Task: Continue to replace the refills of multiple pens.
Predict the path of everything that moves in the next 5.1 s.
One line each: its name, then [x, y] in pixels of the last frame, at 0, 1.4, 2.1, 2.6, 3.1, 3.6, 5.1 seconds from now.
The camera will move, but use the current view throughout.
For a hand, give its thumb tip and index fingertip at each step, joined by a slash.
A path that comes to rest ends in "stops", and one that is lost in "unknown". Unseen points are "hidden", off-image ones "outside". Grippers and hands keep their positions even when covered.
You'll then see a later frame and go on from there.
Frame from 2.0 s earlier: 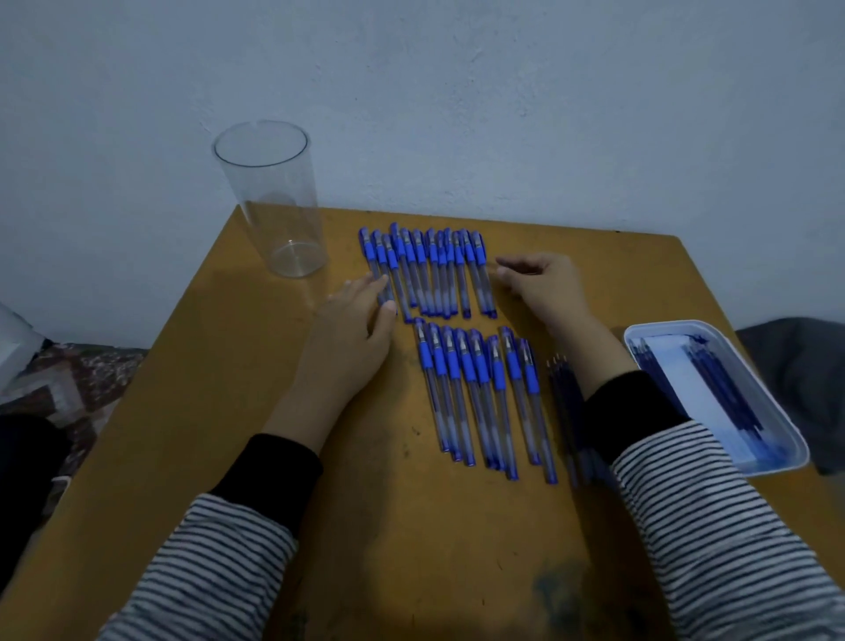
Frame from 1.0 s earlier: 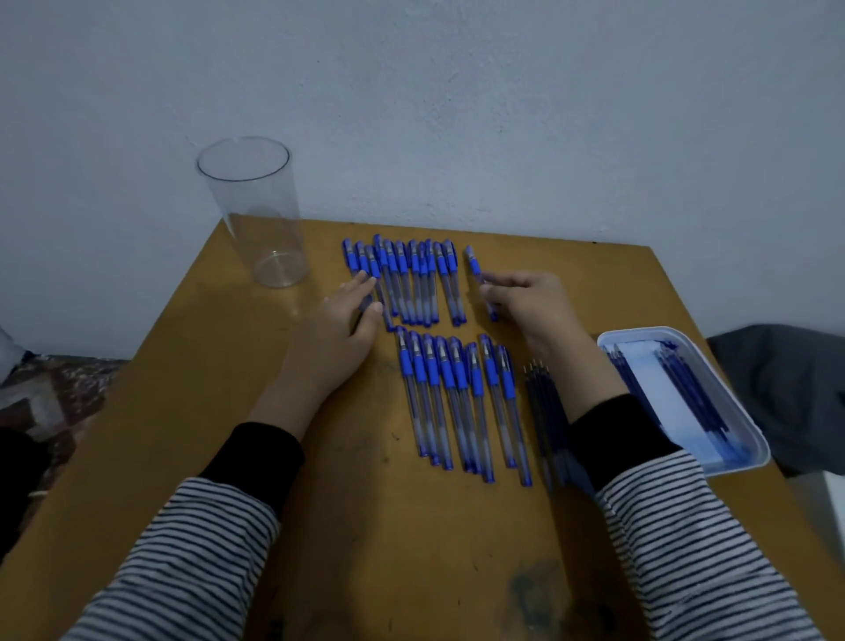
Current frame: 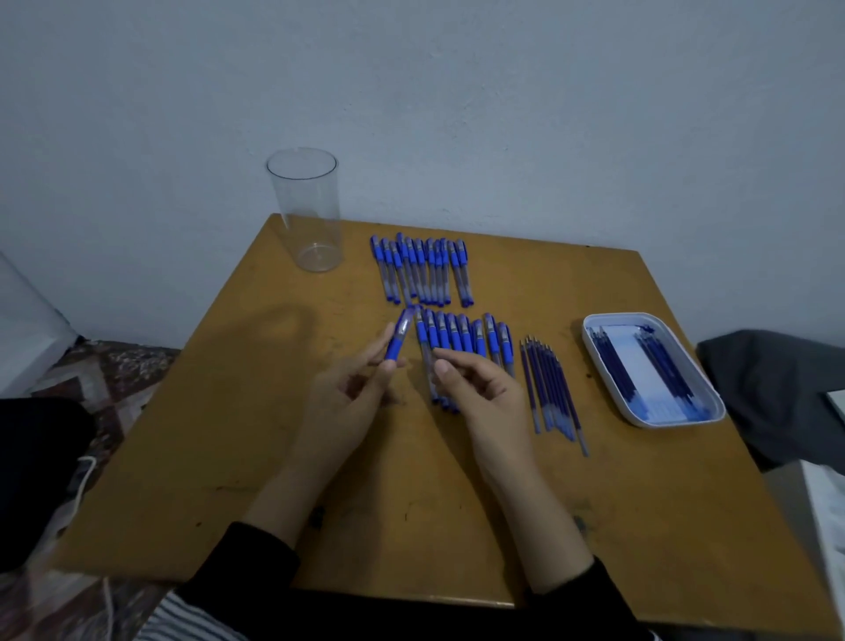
blue gel pen with clear barrel: [391, 355] [385, 403] [386, 403] [392, 403] [366, 388] [348, 388] [375, 422]
clear pen cap with blue clip: [404, 321] [420, 387] [423, 389] [436, 383] [448, 358] [415, 407] [404, 417]
silver cone pen tip: hidden hidden hidden hidden [401, 361] [384, 369] [409, 415]
left hand: [388, 362]/[386, 322] [403, 396]/[416, 368] [402, 401]/[417, 374] [400, 404]/[414, 366] [384, 381]/[385, 353] [358, 388]/[357, 369] [381, 423]/[387, 405]
right hand: [440, 366]/[437, 348] [429, 379]/[432, 375] [431, 379]/[431, 375] [444, 374]/[444, 363] [461, 362]/[459, 347] [414, 414]/[414, 393] [420, 416]/[412, 408]

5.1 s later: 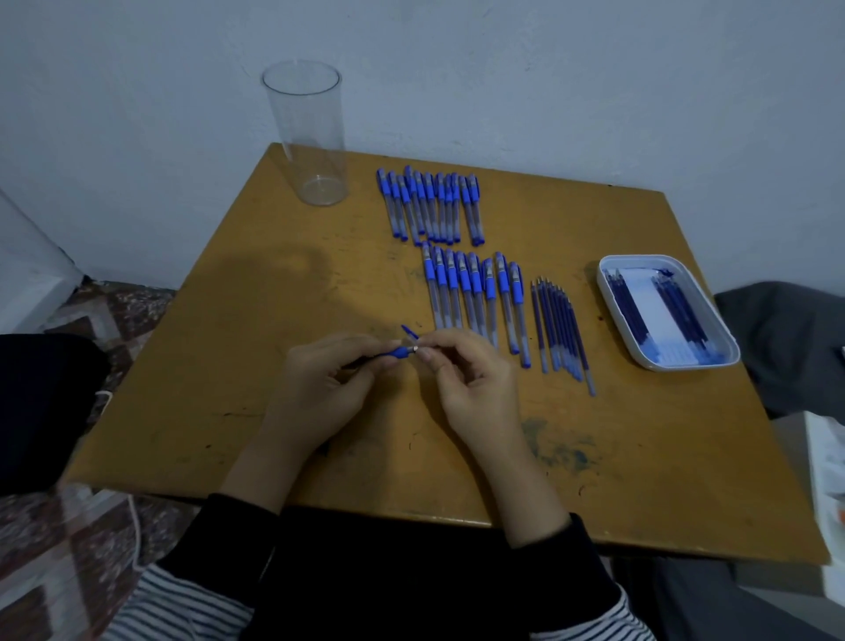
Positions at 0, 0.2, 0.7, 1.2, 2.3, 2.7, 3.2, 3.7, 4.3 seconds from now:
silver cone pen tip: [415, 349] [416, 344] [414, 347] [419, 343] [416, 343] [449, 342] [438, 358] [437, 360] hidden
blue ink refill: hidden hidden hidden hidden hidden [419, 341] [419, 344] [420, 344] [426, 359]
right hand: [426, 350]/[418, 343] [422, 348]/[417, 323] [418, 347]/[413, 338] [417, 349]/[414, 332] [419, 353]/[415, 338] [454, 348]/[447, 330] [440, 366]/[434, 355] [436, 369]/[434, 346] [438, 358]/[433, 350]

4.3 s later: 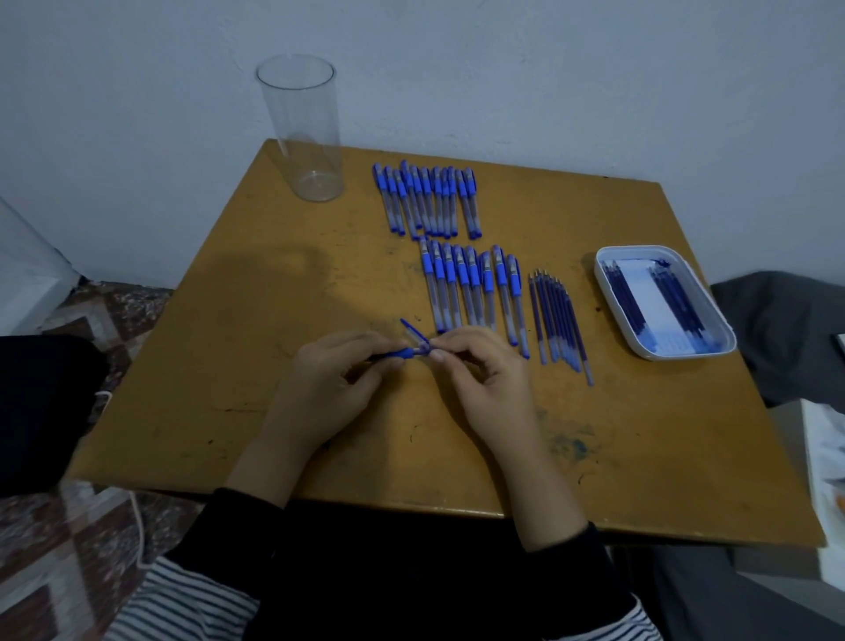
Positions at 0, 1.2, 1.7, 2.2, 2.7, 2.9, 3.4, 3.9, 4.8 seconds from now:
blue gel pen with clear barrel: [387, 355] [386, 351] [386, 343] [475, 335] [534, 336] [531, 338] [525, 338] [527, 338] [536, 339]
blue ink refill: [425, 352] [451, 324] [493, 330] [616, 339] [602, 327] [590, 329] [583, 335] [594, 354] [594, 354]
left hand: [394, 360]/[400, 342] [394, 354]/[394, 336] [396, 347]/[398, 326] [489, 339]/[491, 318] [544, 341]/[546, 318] [542, 340]/[544, 320] [537, 341]/[540, 320] [537, 345]/[539, 322] [545, 345]/[550, 322]
right hand: [437, 351]/[432, 343] [469, 327]/[466, 304] [527, 311]/[530, 288] [623, 312]/[611, 290] [602, 324]/[594, 306] [589, 329]/[581, 312] [587, 332]/[579, 314] [635, 319]/[630, 301] [656, 315]/[648, 305]

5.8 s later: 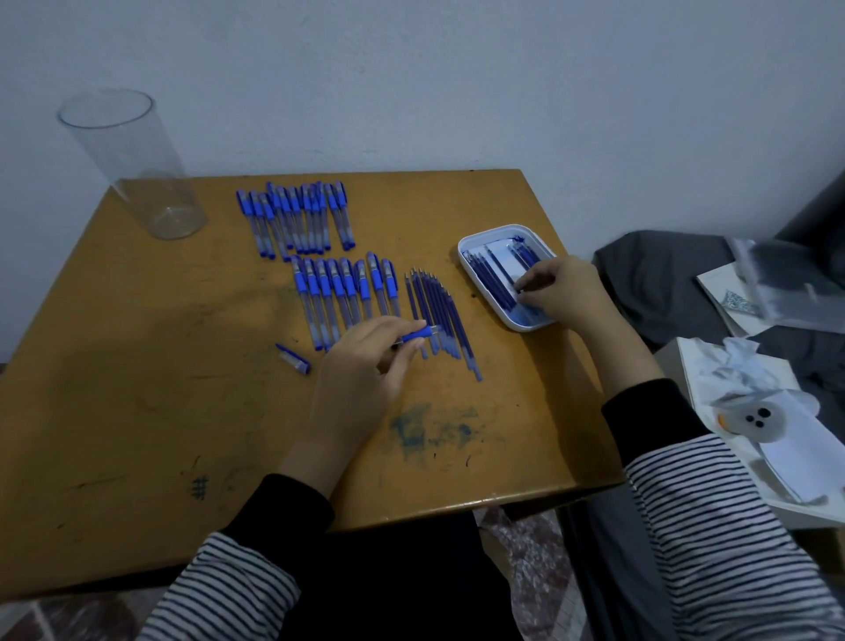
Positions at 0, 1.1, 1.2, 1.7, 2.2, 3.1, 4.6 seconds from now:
blue gel pen with clear barrel: [408, 337] [394, 338] [394, 338] [396, 339] [392, 337] [390, 339] [256, 368]
dark blue ink refill: [503, 274] [487, 290] [486, 293] [484, 294] [476, 295] [431, 321] [289, 349]
left hand: [415, 342]/[416, 320] [406, 339]/[405, 318] [406, 339]/[405, 317] [406, 342]/[406, 319] [404, 338]/[401, 317] [405, 341]/[402, 319] [269, 363]/[269, 348]
right hand: [518, 295]/[514, 285] [461, 310]/[470, 294] [460, 314]/[470, 299] [458, 317]/[468, 300] [438, 322]/[449, 293] [454, 320]/[461, 295] [336, 370]/[337, 353]

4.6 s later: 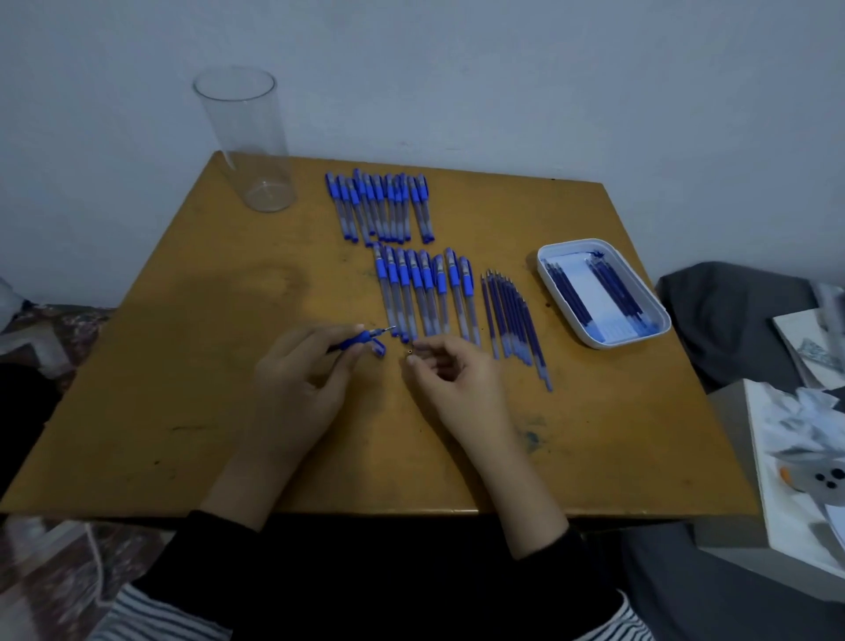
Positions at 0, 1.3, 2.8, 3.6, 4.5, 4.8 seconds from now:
blue gel pen with clear barrel: [343, 345] [345, 354] [352, 358] [354, 362] stops
silver cone pen tip: [408, 352] [384, 344] [385, 350] [385, 354] [386, 349] [389, 356]
left hand: [356, 342]/[357, 328] [354, 356]/[357, 340] [358, 360]/[361, 346] [358, 362]/[360, 353] [354, 360]/[354, 349] [356, 363]/[357, 356]
right hand: [412, 359]/[414, 342] [392, 348]/[384, 335] [394, 347]/[383, 343] [392, 349]/[383, 351] [390, 355]/[380, 340] [392, 359]/[382, 351]

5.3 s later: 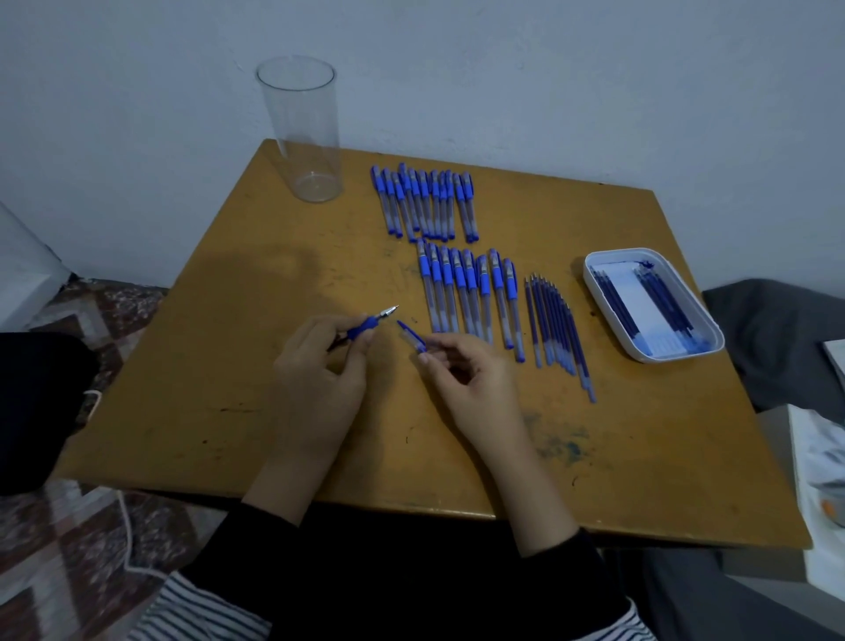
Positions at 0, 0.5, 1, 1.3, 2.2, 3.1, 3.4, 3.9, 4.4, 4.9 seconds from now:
blue gel pen with clear barrel: [353, 333] [358, 335] [366, 338] [381, 345] [387, 348] [383, 347] [393, 342] [420, 307] [424, 291] [421, 293]
clear pen cap with blue clip: [413, 337] [414, 336] [435, 321] [435, 327] [430, 333] [422, 332] [431, 326] [435, 254] [414, 247] [410, 249]
silver cone pen tip: [387, 312] [393, 317] [401, 322] [414, 333] hidden hidden hidden hidden hidden hidden
left hand: [364, 335]/[361, 320] [370, 335]/[367, 321] [371, 339]/[377, 325] [384, 347]/[389, 335] [390, 348]/[389, 339] [384, 342]/[385, 337] [393, 339]/[392, 332] [367, 286]/[373, 273] [384, 257]/[369, 227] [384, 257]/[371, 228]
right hand: [422, 357]/[424, 334] [413, 348]/[421, 330] [450, 338]/[449, 323] [455, 336]/[452, 314] [440, 344]/[450, 327] [434, 343]/[440, 325] [441, 337]/[447, 323] [441, 242]/[444, 240] [409, 231]/[409, 229] [409, 235]/[406, 233]

